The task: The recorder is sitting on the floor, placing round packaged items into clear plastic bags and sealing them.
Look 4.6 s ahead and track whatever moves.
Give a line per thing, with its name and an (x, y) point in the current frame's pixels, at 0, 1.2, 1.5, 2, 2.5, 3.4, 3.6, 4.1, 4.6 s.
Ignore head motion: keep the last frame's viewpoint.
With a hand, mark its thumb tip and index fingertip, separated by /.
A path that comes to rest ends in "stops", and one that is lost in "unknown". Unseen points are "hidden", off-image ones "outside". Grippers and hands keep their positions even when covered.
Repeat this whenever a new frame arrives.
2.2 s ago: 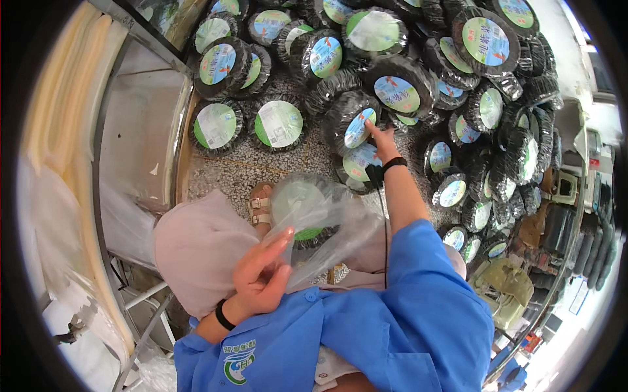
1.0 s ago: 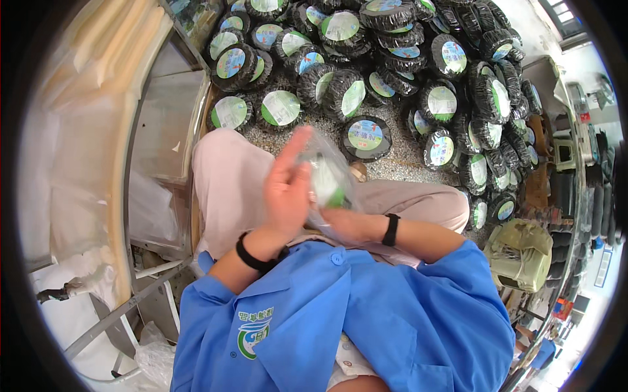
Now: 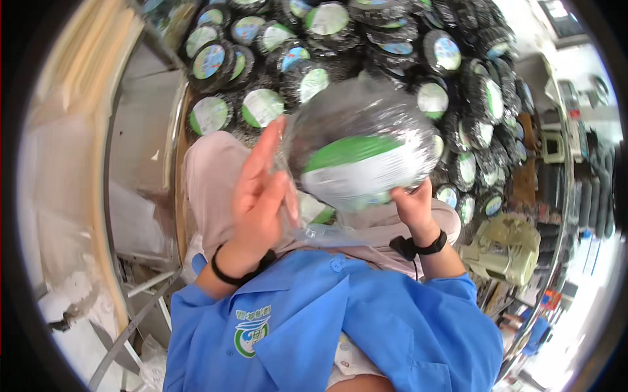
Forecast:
clear plastic packing bag: (319, 214) (302, 179) (332, 177) (282, 198) (342, 208) (319, 195) (327, 196) (348, 187) (344, 196)
round wrapped seaweed pack: (363, 145) (380, 157) hidden hidden hidden hidden hidden hidden hidden
round wrapped seaweed pack: hidden (425, 105) (386, 184) (327, 208) (337, 211) (334, 212) (342, 217) (377, 205) (363, 216)
left hand: (290, 176)/(283, 124) (334, 203)/(316, 131) (388, 237)/(364, 152) (271, 294)/(233, 205) (305, 160)/(319, 175) (302, 148)/(316, 148) (345, 157)/(351, 162) (369, 189)/(370, 166) (367, 188)/(374, 159)
right hand: (391, 190)/(398, 155) (435, 128)/(424, 118) (432, 195)/(439, 159) (338, 208)/(327, 190) (445, 205)/(450, 159) (392, 184)/(378, 180) (376, 171)/(371, 179) (360, 202)/(346, 192) (381, 181)/(362, 186)

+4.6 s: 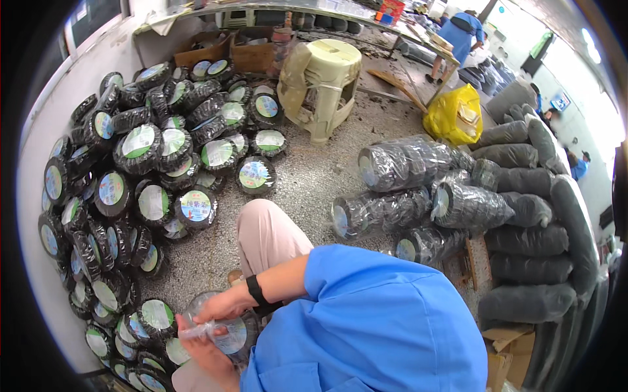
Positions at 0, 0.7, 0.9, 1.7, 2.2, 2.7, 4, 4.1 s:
clear plastic packing bag: (222, 328) (225, 327) (214, 325) (220, 322) (226, 319) (210, 320) outside outside
round wrapped seaweed pack: (226, 330) (226, 328) (212, 326) (230, 329) (229, 320) (214, 322) hidden hidden
left hand: (199, 332)/(181, 319) (197, 326)/(198, 323) (192, 343)/(187, 344) (216, 330)/(206, 324) (207, 315)/(184, 300) (196, 331)/(197, 319) (220, 365)/(216, 356) outside
right hand: (193, 320)/(200, 334) (202, 320)/(201, 313) (229, 301)/(230, 292) (201, 304)/(200, 315) (204, 308)/(201, 300) (232, 307)/(231, 300) (276, 314)/(254, 323) (279, 335)/(267, 355)

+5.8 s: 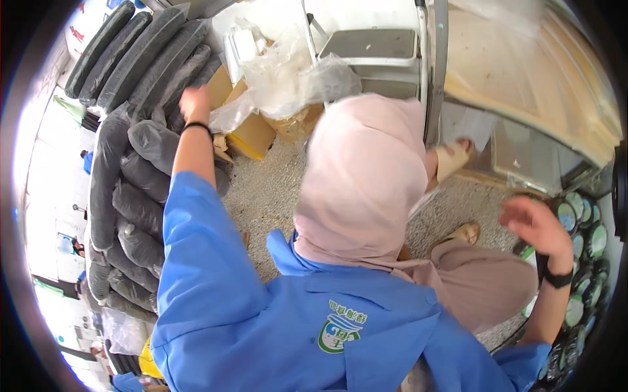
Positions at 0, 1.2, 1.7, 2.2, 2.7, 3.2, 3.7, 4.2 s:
large crumpled plastic sack: (289, 80) (289, 80) (276, 86) (272, 86) (274, 84) (272, 83) stops
left hand: (205, 88)/(196, 92) (305, 104)/(300, 99) (286, 79)/(286, 74) (284, 102)/(281, 101) (280, 91)/(270, 87) (246, 68)/(247, 70) (244, 78)/(248, 79) (243, 80)/(245, 82)
right hand: (511, 229)/(505, 207) (492, 245)/(489, 231) (372, 145)/(367, 140) (305, 81)/(302, 75) (286, 100)/(283, 98) (261, 77)/(262, 76) (284, 80)/(282, 77) (288, 77)/(288, 76)

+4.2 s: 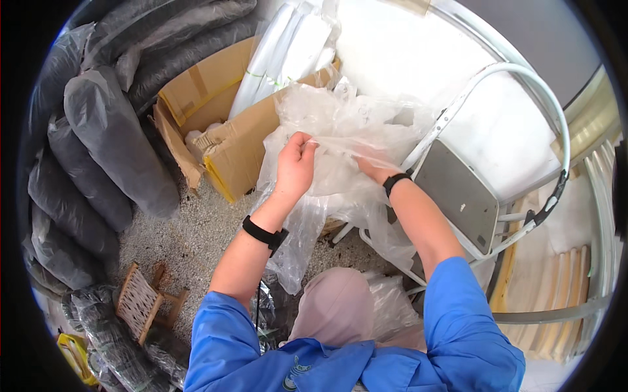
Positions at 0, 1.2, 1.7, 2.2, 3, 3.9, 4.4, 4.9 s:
large crumpled plastic sack: (339, 147) (367, 171) stops
bundle of clear plastic bags: hidden (481, 391) outside outside outside outside outside outside
green tie string: hidden (451, 382) outside outside outside hidden hidden hidden
left hand: (313, 141)/(314, 146) (476, 374)/(480, 364) outside outside (543, 382)/(539, 383) outside outside outside
right hand: (356, 156)/(354, 152) outside/(448, 374) outside outside outside outside outside outside

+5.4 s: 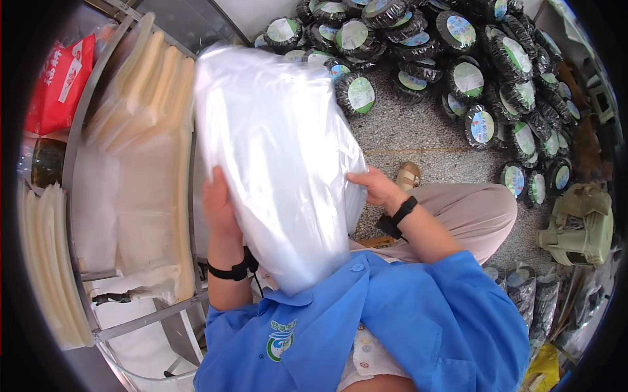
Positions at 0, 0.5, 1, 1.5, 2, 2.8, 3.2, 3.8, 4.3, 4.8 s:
bundle of clear plastic bags: (280, 167) (330, 146) (417, 133) (367, 146) (336, 167) stops
clear plastic packing bag: hidden hidden hidden hidden hidden (355, 132) (353, 136) (325, 140) (367, 143) (378, 136)
round wrapped seaweed pack: (355, 94) (355, 94) (355, 94) (355, 94) (355, 94) (355, 94) (355, 94) (359, 101) (406, 91) (380, 118)
left hand: (218, 167)/(238, 156) (244, 164)/(253, 155) (362, 159)/(374, 152) (301, 179)/(305, 179) (267, 198)/(256, 195) (299, 156)/(302, 155) (318, 165)/(320, 164) (313, 140)/(306, 137) (349, 120)/(350, 126) (428, 168)/(426, 164)
right hand: (348, 175)/(340, 164) (422, 100)/(400, 102) outside (417, 77)/(409, 86) (404, 137)/(409, 132) (403, 101)/(412, 107) (396, 119)/(386, 111) (370, 101)/(363, 91) (430, 126)/(437, 98) (394, 140)/(390, 139)

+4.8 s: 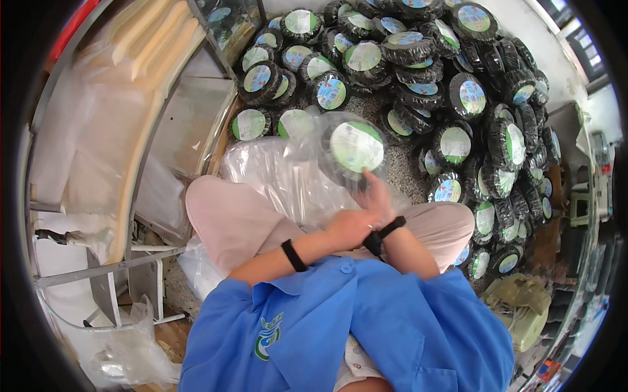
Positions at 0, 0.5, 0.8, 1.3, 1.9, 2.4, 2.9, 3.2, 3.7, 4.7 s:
clear plastic packing bag: (339, 171) (303, 184) (305, 166) (292, 179) (297, 181) (293, 170) (294, 181) (271, 170) (274, 167) (269, 166)
round wrapped seaweed pack: (351, 149) (308, 199) (298, 184) (298, 184) (298, 184) hidden hidden hidden hidden hidden
round wrapped seaweed pack: (330, 92) (330, 92) (330, 92) (307, 152) (282, 168) (282, 168) hidden hidden hidden hidden
round wrapped seaweed pack: (295, 124) (295, 124) (295, 124) (295, 124) (295, 124) (316, 92) (300, 198) (244, 151) (244, 151) hidden
round wrapped seaweed pack: (259, 81) (259, 81) (259, 81) (259, 81) (259, 81) (259, 81) (259, 81) (259, 81) (292, 88) (269, 168)
left hand: (374, 221)/(374, 216) (278, 175)/(282, 179) (286, 177)/(290, 180) (262, 165)/(265, 152) (283, 180)/(283, 161) (277, 172)/(274, 152) (311, 187)/(315, 157) (290, 198)/(295, 165) (249, 177)/(241, 159) (274, 210)/(280, 174)
right hand: (356, 176)/(353, 172) (315, 203)/(311, 202) (327, 90)/(312, 75) (337, 150)/(338, 132) (305, 118)/(312, 120) (335, 105)/(338, 98) (334, 189)/(325, 190) (274, 87)/(279, 103) (311, 106)/(307, 97) (290, 81)/(287, 104)

